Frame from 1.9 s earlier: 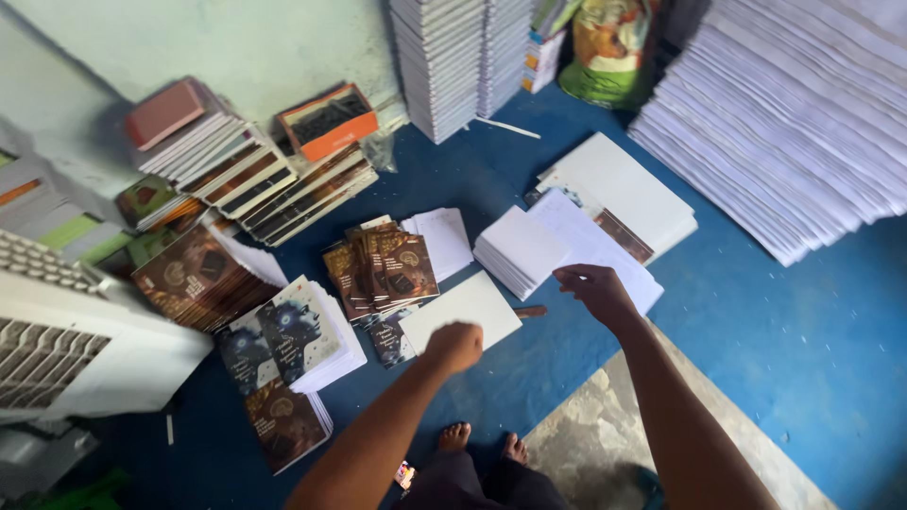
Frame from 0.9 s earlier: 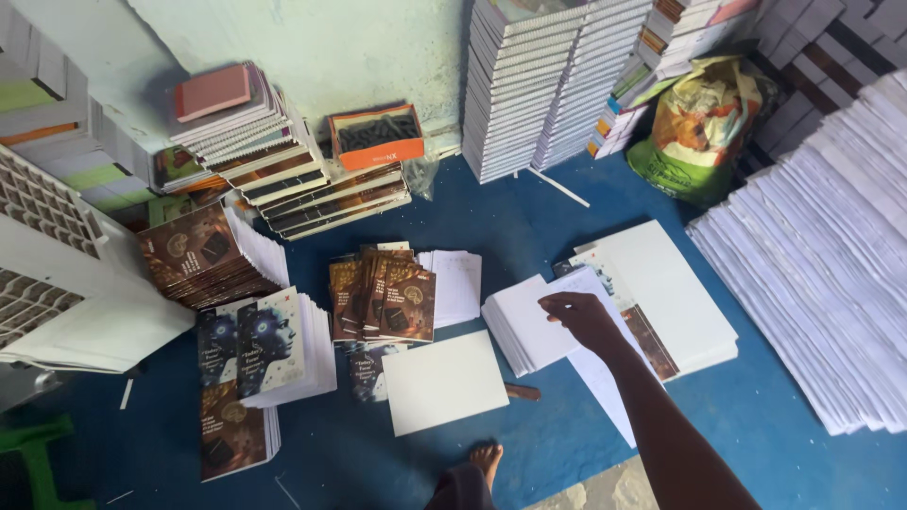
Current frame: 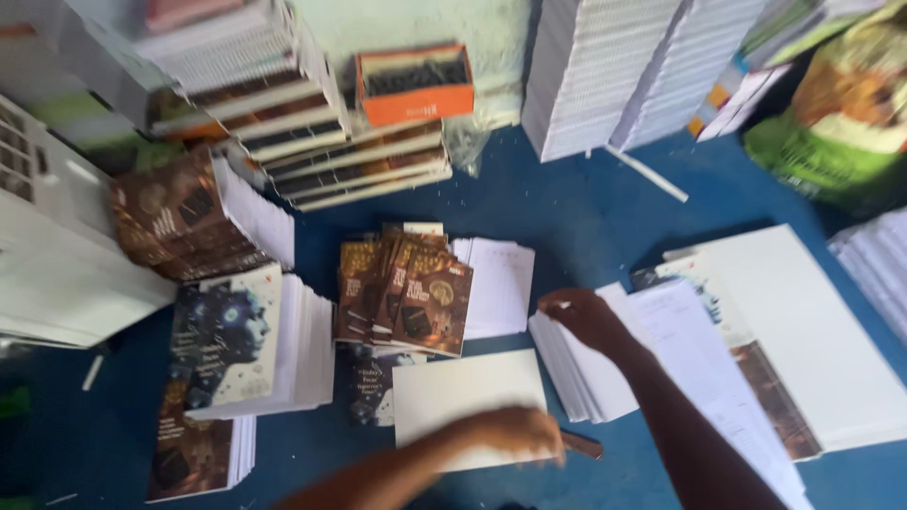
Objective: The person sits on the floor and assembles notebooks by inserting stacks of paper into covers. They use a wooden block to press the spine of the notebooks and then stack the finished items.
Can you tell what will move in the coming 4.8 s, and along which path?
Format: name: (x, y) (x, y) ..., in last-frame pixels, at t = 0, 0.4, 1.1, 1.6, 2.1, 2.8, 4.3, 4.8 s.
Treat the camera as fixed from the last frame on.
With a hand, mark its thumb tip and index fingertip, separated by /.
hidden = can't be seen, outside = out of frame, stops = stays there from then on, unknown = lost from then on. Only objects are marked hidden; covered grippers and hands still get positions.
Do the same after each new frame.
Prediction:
brown notebook cover with white inside: (471, 399) (471, 399) (471, 399) (471, 399) (471, 399) (462, 445) (438, 451) (436, 445)
left hand: (538, 434)/(536, 440) (476, 364)/(471, 366) (442, 390)/(432, 385) (440, 412)/(429, 405) (427, 422)/(422, 417) (405, 411)/(401, 408) (424, 412)/(424, 399) (425, 410)/(426, 399)
right hand: (544, 308)/(540, 301) (529, 344)/(527, 336) (523, 376)/(522, 357) (516, 405)/(515, 382) (524, 424)/(536, 423) (529, 413)/(539, 404) (466, 426)/(468, 403) (450, 424)/(461, 388)

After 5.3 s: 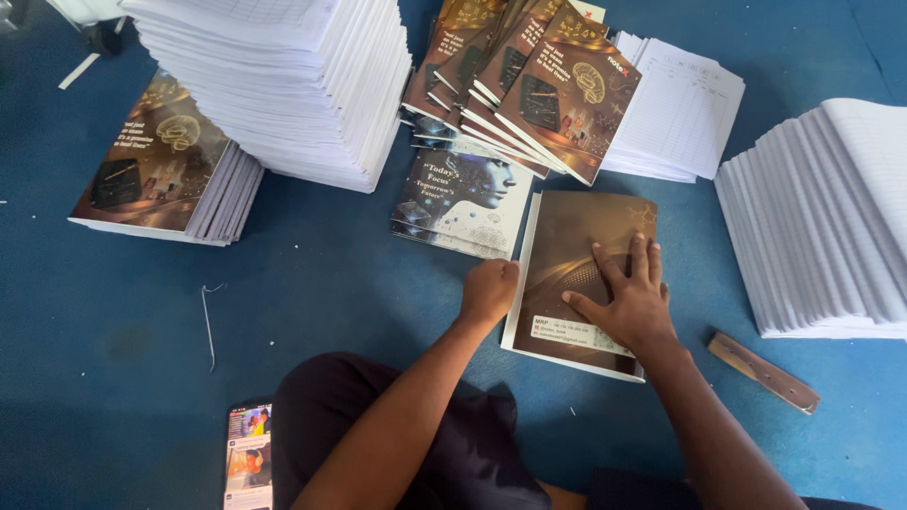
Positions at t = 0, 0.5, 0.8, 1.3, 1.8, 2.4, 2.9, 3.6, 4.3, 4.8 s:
brown notebook cover with white inside: (584, 283) (580, 287) (582, 286) (586, 283) (591, 280) (594, 280) (597, 288) (615, 300) (606, 286) (600, 277)
wooden block: (764, 373) (764, 373) (764, 373) (764, 373) (764, 373) (764, 373) (752, 363) (735, 350) (639, 325) (653, 250)
left hand: (518, 265)/(514, 280) (529, 289)/(519, 277) (528, 288)/(520, 278) (527, 287)/(521, 274) (524, 281)/(529, 251) (533, 280)/(539, 250) (540, 286)/(538, 263) (559, 323)/(540, 271) (549, 319)/(546, 276) (550, 321)/(546, 279)
right hand: (564, 302)/(598, 248) (555, 304)/(588, 254) (554, 305)/(586, 256) (554, 306)/(586, 258) (554, 303)/(586, 255) (551, 308)/(588, 255) (660, 283)/(670, 251) (732, 361)/(740, 353) (641, 331)/(622, 298) (653, 252)/(647, 219)

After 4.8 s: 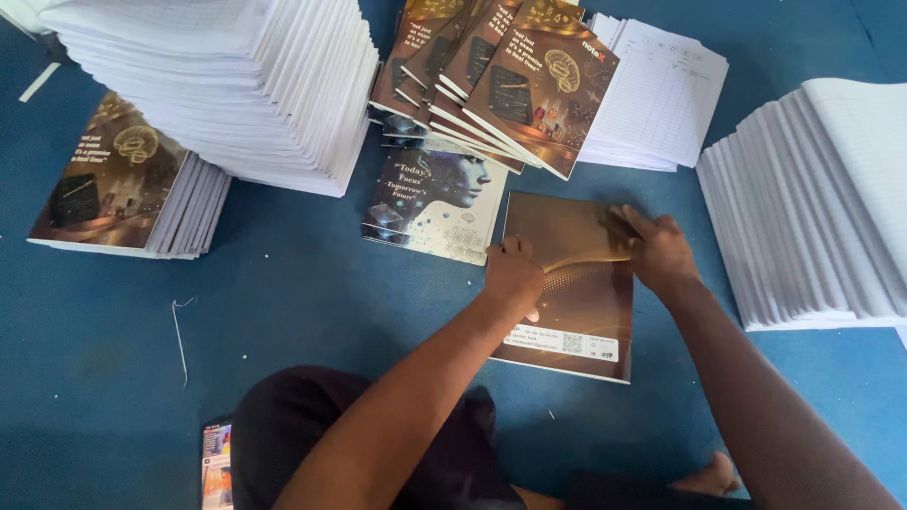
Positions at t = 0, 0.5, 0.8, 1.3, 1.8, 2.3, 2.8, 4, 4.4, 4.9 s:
brown notebook cover with white inside: (565, 283) (567, 285) (566, 283) (566, 286) (565, 284) (566, 284) (567, 281) (696, 153) (626, 109) (631, 111)
wooden block: (638, 238) (638, 230) (632, 285) (645, 368) (655, 391) (767, 399) (763, 360) stops
thick bunch of folded brown covers: (531, 89) (531, 89) (531, 89) (531, 89) (531, 89) (531, 89) (531, 89) (533, 75) (534, 72) (539, 71)
left hand: (531, 319)/(526, 275) (533, 319)/(527, 271) (535, 320)/(530, 272) (530, 320)/(530, 271) (530, 320)/(527, 273) (533, 318)/(528, 270) (535, 317)/(529, 273) (489, 92)/(447, 84) (473, 104)/(460, 98) (488, 72)/(484, 75)
right hand: (636, 242)/(628, 207) (631, 230)/(630, 195) (632, 283)/(616, 252) (640, 360)/(606, 331) (652, 392)/(615, 369) (739, 380)/(732, 375) (631, 326)/(653, 306) (731, 151)/(740, 125) (635, 114)/(650, 106) (645, 126)/(648, 109)

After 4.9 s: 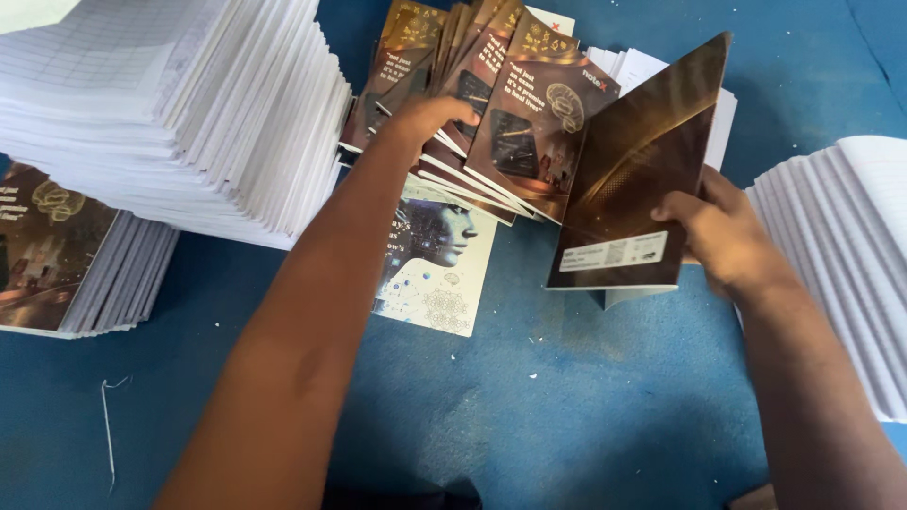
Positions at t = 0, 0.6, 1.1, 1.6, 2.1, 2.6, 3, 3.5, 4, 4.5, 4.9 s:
brown notebook cover with white inside: (641, 181) (630, 187) (604, 247) hidden hidden hidden hidden hidden hidden hidden hidden
thick bunch of folded brown covers: (530, 125) (539, 130) (552, 242) (624, 321) (609, 303) (607, 287) (602, 286) (604, 283) (601, 280) (604, 283) (609, 287)
bunch of folded brown covers: (408, 78) (408, 78) (408, 78) (408, 78) (408, 78) (408, 78) (480, 90) (480, 103) (479, 99) (471, 126) (451, 385)
left hand: (470, 121)/(466, 121) (508, 147)/(467, 112) (543, 291)/(495, 241) (681, 505)/(618, 334) (589, 335)/(584, 319) (425, 157)/(396, 138) (453, 121)/(377, 90) (448, 139)/(421, 126) (460, 128)/(438, 131) (458, 145)/(447, 115) (477, 259)/(468, 228)
right hand: (659, 206)/(660, 177) (630, 196)/(629, 175) (605, 253)/(600, 220) (580, 297)/(662, 271) (594, 282)/(643, 288) (601, 279)/(660, 295) (600, 280)/(658, 297) (592, 279)/(650, 293) (591, 275)/(649, 292) (594, 277)/(646, 286) (595, 276)/(661, 281)

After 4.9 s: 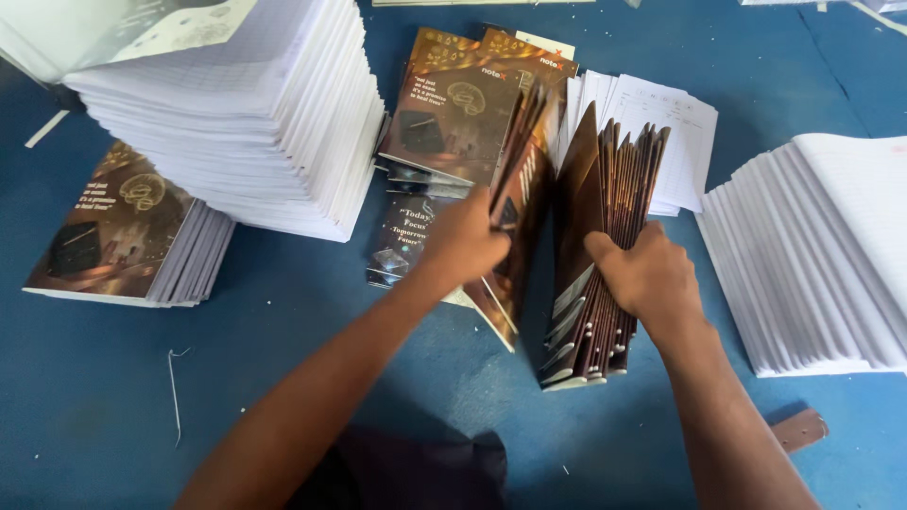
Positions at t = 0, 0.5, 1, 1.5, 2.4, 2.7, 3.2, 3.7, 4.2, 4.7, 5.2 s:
thick bunch of folded brown covers: (604, 248) (601, 252) (595, 254) (598, 247) (583, 244) (584, 238) (587, 237) (585, 244) (589, 246) (598, 246) (598, 251)
bunch of folded brown covers: (513, 213) (562, 263) hidden hidden hidden hidden hidden hidden hidden hidden hidden
thin bunch of folded brown covers: (456, 109) (456, 109) (456, 109) (461, 108) (495, 106) (496, 103) (490, 98) (497, 96) (456, 124) (562, 214) (553, 243)
left hand: (498, 232)/(491, 207) (571, 273)/(539, 263) (534, 242)/(536, 261) (412, 158)/(391, 133) (483, 144)/(444, 116) (485, 125)/(448, 116) (468, 114)/(440, 114) (478, 113)/(457, 97) (437, 155)/(413, 126) (548, 290)/(514, 221) (557, 245)/(537, 217)
right hand: (593, 240)/(646, 248) (577, 222)/(647, 239) (564, 237)/(677, 205) (577, 239)/(679, 207) (567, 232)/(659, 200) (566, 232)/(655, 200) (562, 232)/(652, 197) (567, 235)/(659, 202) (576, 234)/(669, 201) (575, 235)/(667, 205) (567, 233)/(665, 207)

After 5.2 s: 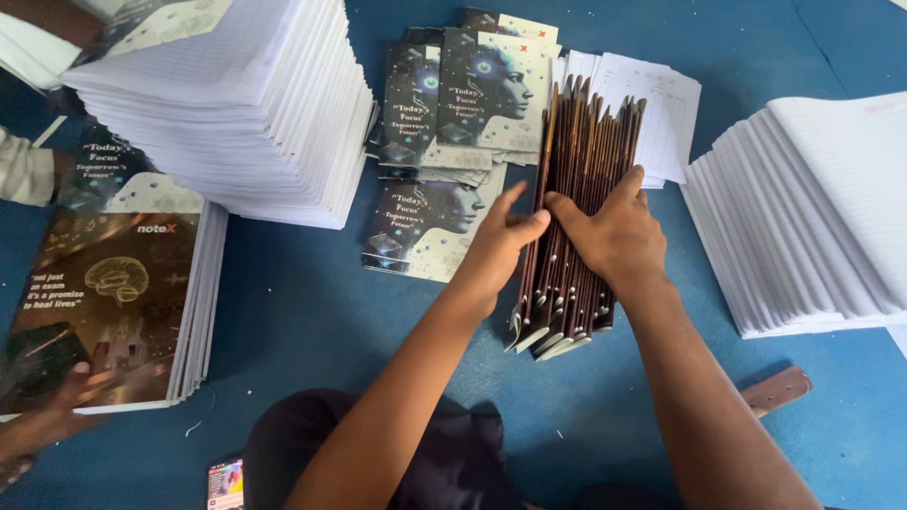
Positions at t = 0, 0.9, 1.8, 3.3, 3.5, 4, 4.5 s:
left hand: (543, 215)/(524, 191) (540, 209)/(514, 183) (558, 224)/(540, 181) (546, 228)/(529, 185) (532, 220)/(519, 171) (543, 219)/(536, 199) (557, 225)/(537, 201)
right hand: (553, 203)/(647, 174) (558, 204)/(652, 172) (559, 199)/(648, 173) (560, 198)/(650, 172) (556, 198)/(650, 168) (570, 193)/(649, 168) (563, 194)/(648, 167)

